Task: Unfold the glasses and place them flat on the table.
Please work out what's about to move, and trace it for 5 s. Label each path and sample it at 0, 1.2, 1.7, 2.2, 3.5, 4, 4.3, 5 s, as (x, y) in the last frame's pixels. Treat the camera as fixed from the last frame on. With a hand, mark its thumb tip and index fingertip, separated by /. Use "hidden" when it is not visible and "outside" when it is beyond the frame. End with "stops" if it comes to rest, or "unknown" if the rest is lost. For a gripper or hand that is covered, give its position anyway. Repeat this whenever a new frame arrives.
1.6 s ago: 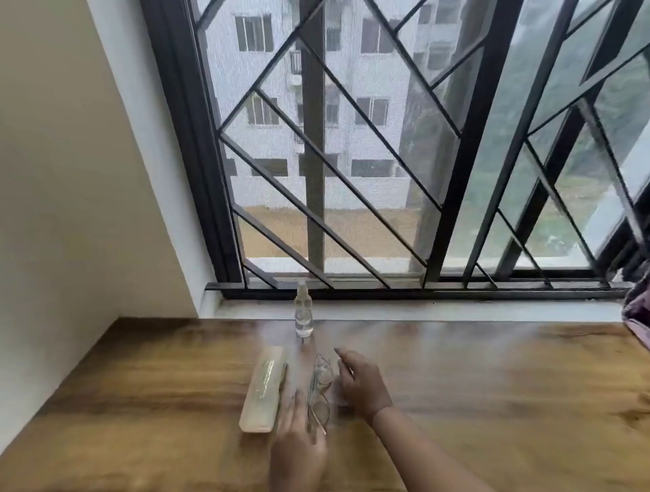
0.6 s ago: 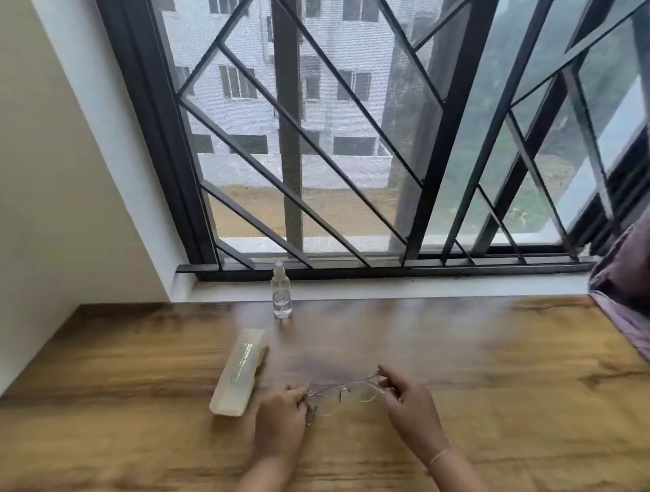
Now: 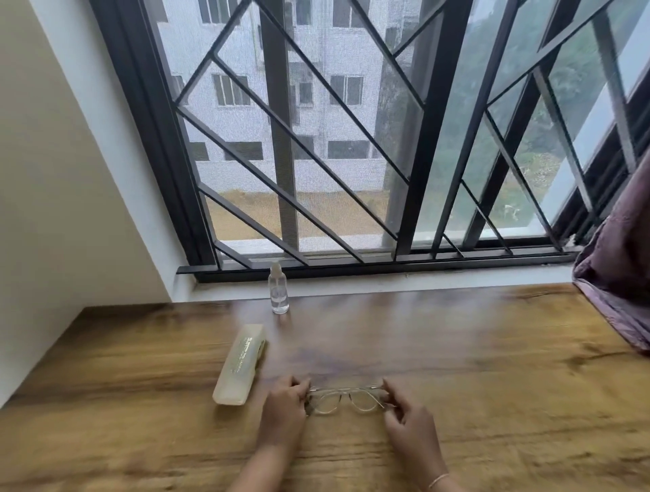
thin wire-frame eyeglasses: (345, 399) (345, 400) (338, 398) (333, 394) (344, 371) (353, 373) (352, 369) (365, 337)
left hand: (306, 388)/(315, 385) (292, 393)/(300, 377) (300, 378)/(308, 377) (298, 384)/(307, 381) (321, 372)/(327, 364) (309, 347)/(309, 337) (306, 345)/(306, 334) (324, 339)/(317, 338)
right hand: (387, 413)/(379, 382) (391, 391)/(388, 365) (332, 379)/(328, 373) (344, 380)/(329, 374) (373, 368)/(363, 360) (382, 371)/(376, 362) (385, 367)/(378, 359) (378, 360)/(383, 343)

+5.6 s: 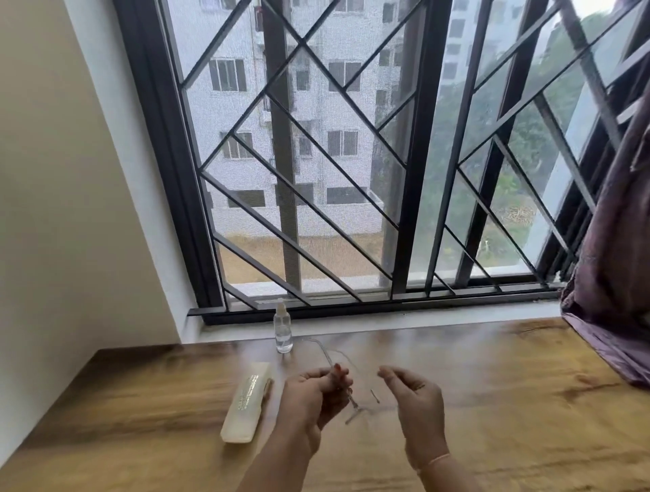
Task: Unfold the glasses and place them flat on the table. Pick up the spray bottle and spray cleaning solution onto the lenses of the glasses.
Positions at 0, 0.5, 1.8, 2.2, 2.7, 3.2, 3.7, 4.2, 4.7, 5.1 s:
thin wire-frame eyeglasses: (348, 383) (357, 410) (355, 421) (355, 421) (355, 421) (355, 421) (355, 421) (349, 423) (341, 367) (342, 357)
small clear spray bottle: (282, 329) (282, 329) (282, 325) (286, 322) (397, 359) (414, 390) stops
left hand: (343, 371)/(348, 375) (316, 377)/(319, 381) (285, 336)/(281, 330) (286, 335)/(293, 316) (373, 359)/(382, 343) (326, 385)/(346, 376) (299, 428)/(314, 403) (312, 425)/(317, 419) (300, 365)/(305, 351) (300, 348)/(305, 341)
right hand: (382, 370)/(378, 371) (388, 382)/(385, 387) (293, 333)/(299, 327) (286, 326)/(284, 325) (394, 367)/(398, 358) (412, 394)/(415, 388) (399, 407)/(392, 409) (390, 436)/(378, 419) (383, 361)/(372, 359) (410, 365)/(427, 336)

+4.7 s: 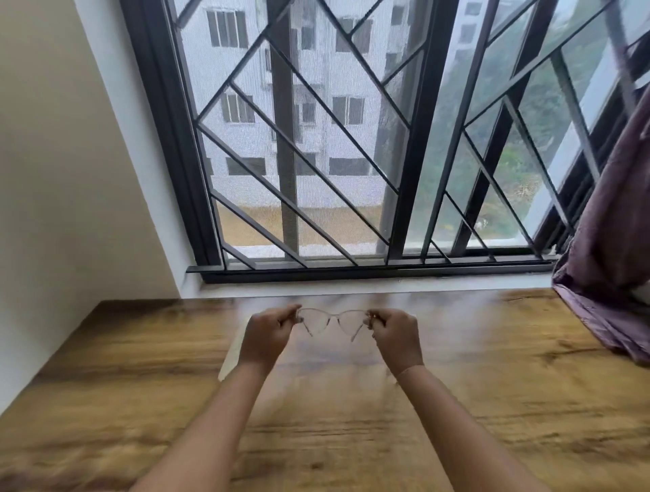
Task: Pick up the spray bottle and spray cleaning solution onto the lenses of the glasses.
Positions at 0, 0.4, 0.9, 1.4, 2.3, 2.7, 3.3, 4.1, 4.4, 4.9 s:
thin wire-frame eyeglasses: (333, 321) (335, 311) (331, 305) (335, 307) (333, 301) (334, 299) (336, 297) (333, 298) (329, 302) (330, 309)
small clear spray bottle: (402, 346) (402, 346) (402, 330) (406, 342) (368, 337) (355, 338) (340, 360) (406, 341) (440, 348) (453, 359)
left hand: (295, 318)/(299, 305) (295, 302)/(300, 295) (293, 303)/(297, 296) (297, 302)/(301, 298) (295, 300)/(300, 297) (296, 297)/(300, 298) (298, 294)/(302, 295) (295, 297)/(298, 294) (292, 299)/(295, 295) (292, 307)/(295, 300)
right hand: (374, 317)/(363, 315) (400, 321)/(418, 294) (378, 333)/(394, 312) (402, 335)/(397, 284) (357, 336)/(367, 274) (346, 336)/(347, 279) (329, 366)/(315, 309) (384, 337)/(417, 294) (416, 347)/(437, 334) (428, 343)/(475, 335)

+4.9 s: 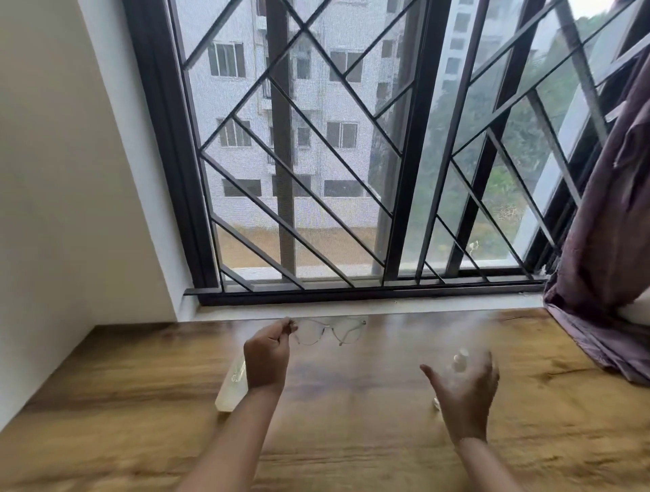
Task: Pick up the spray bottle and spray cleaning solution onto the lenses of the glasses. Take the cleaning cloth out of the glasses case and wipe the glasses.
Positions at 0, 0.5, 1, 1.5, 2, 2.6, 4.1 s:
thin wire-frame eyeglasses: (328, 331) (336, 355) (341, 393) (337, 397) (338, 382) stops
translucent cream glasses case: (233, 381) (233, 381) (233, 381) (233, 381) (240, 370) (237, 375) (233, 383)
left hand: (291, 330)/(293, 322) (299, 351)/(302, 339) (304, 400)/(311, 382) (293, 398)/(300, 380) (268, 394)/(208, 379) (257, 415)/(210, 389) (261, 411)/(189, 390)
right hand: (425, 365)/(471, 356) (373, 346)/(371, 345) (371, 384)/(373, 367) (371, 380)/(371, 368) (279, 358)/(262, 340) (256, 367)/(244, 362) (237, 355)/(225, 355)

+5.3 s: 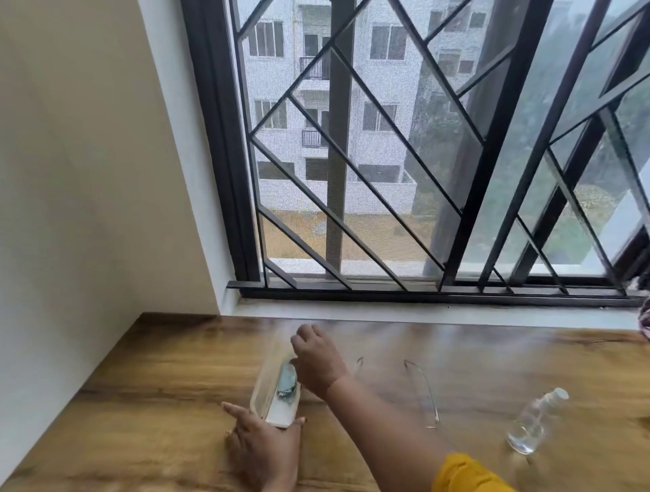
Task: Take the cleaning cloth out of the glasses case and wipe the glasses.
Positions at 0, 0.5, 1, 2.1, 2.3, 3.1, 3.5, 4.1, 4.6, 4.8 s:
thin wire-frame eyeglasses: (401, 409) (401, 409) (401, 409) (401, 409) (405, 433) (421, 363) (447, 348) (457, 348) (468, 344) (464, 347)
translucent cream glasses case: (277, 387) (280, 389) (288, 386) (296, 411) stops
pale green cleaning cloth: (287, 380) (291, 371) (320, 371) (438, 425) (449, 444) (488, 425) (451, 393) (422, 363) (435, 355) (427, 358)
left hand: (314, 432)/(228, 412) (320, 436)/(241, 400) (315, 444)/(272, 405) (354, 430)/(360, 408) (359, 429)/(362, 429) (378, 369)/(371, 366) (397, 356)/(390, 350) (399, 348)/(397, 341) (408, 354)/(408, 347) (394, 348)/(394, 340)
right hand: (293, 361)/(294, 341) (288, 367)/(288, 365) (328, 357)/(321, 355) (446, 422)/(443, 413) (461, 442)/(462, 439) (495, 398)/(498, 413) (474, 373)/(448, 374) (411, 373)/(429, 358) (440, 342)/(438, 333) (418, 363)/(429, 337)

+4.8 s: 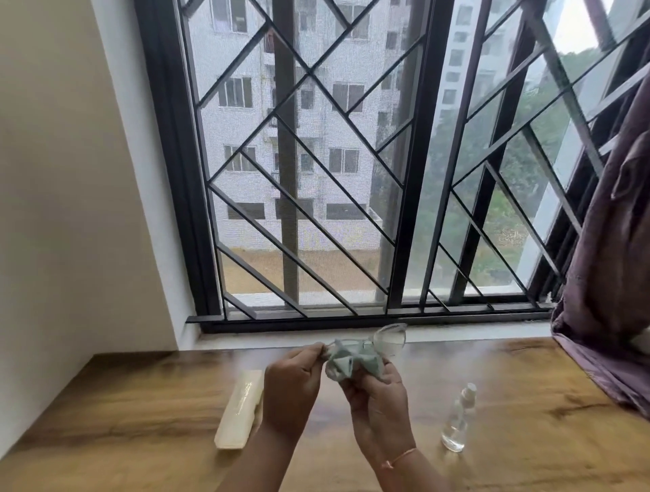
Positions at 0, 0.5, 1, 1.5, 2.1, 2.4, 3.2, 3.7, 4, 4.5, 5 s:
thin wire-frame eyeglasses: (373, 344) (378, 344) (374, 354) (356, 345) (351, 353) (348, 361) (346, 363) (336, 366) (335, 360) (326, 361) (321, 362)
pale green cleaning cloth: (352, 360) (353, 360) (343, 367) (352, 373) (374, 361) (375, 363) (373, 365) (357, 382) (365, 370) (413, 345) (370, 350)
left hand: (326, 354)/(328, 349) (330, 360)/(337, 358) (333, 364)/(334, 358) (315, 347)/(315, 344) (312, 352)/(310, 348) (315, 360)/(316, 355) (309, 359)/(311, 354) (302, 359)/(303, 355) (300, 357)/(298, 350) (291, 358)/(293, 345) (293, 374)/(301, 372)
right hand: (346, 367)/(357, 344) (350, 340)/(359, 340) (327, 372)/(348, 343) (348, 379)/(357, 355) (371, 355)/(383, 343) (372, 352)/(396, 339) (376, 346)/(395, 335) (350, 372)/(379, 343) (371, 351)/(383, 340) (414, 337)/(428, 321) (369, 362)/(364, 336)

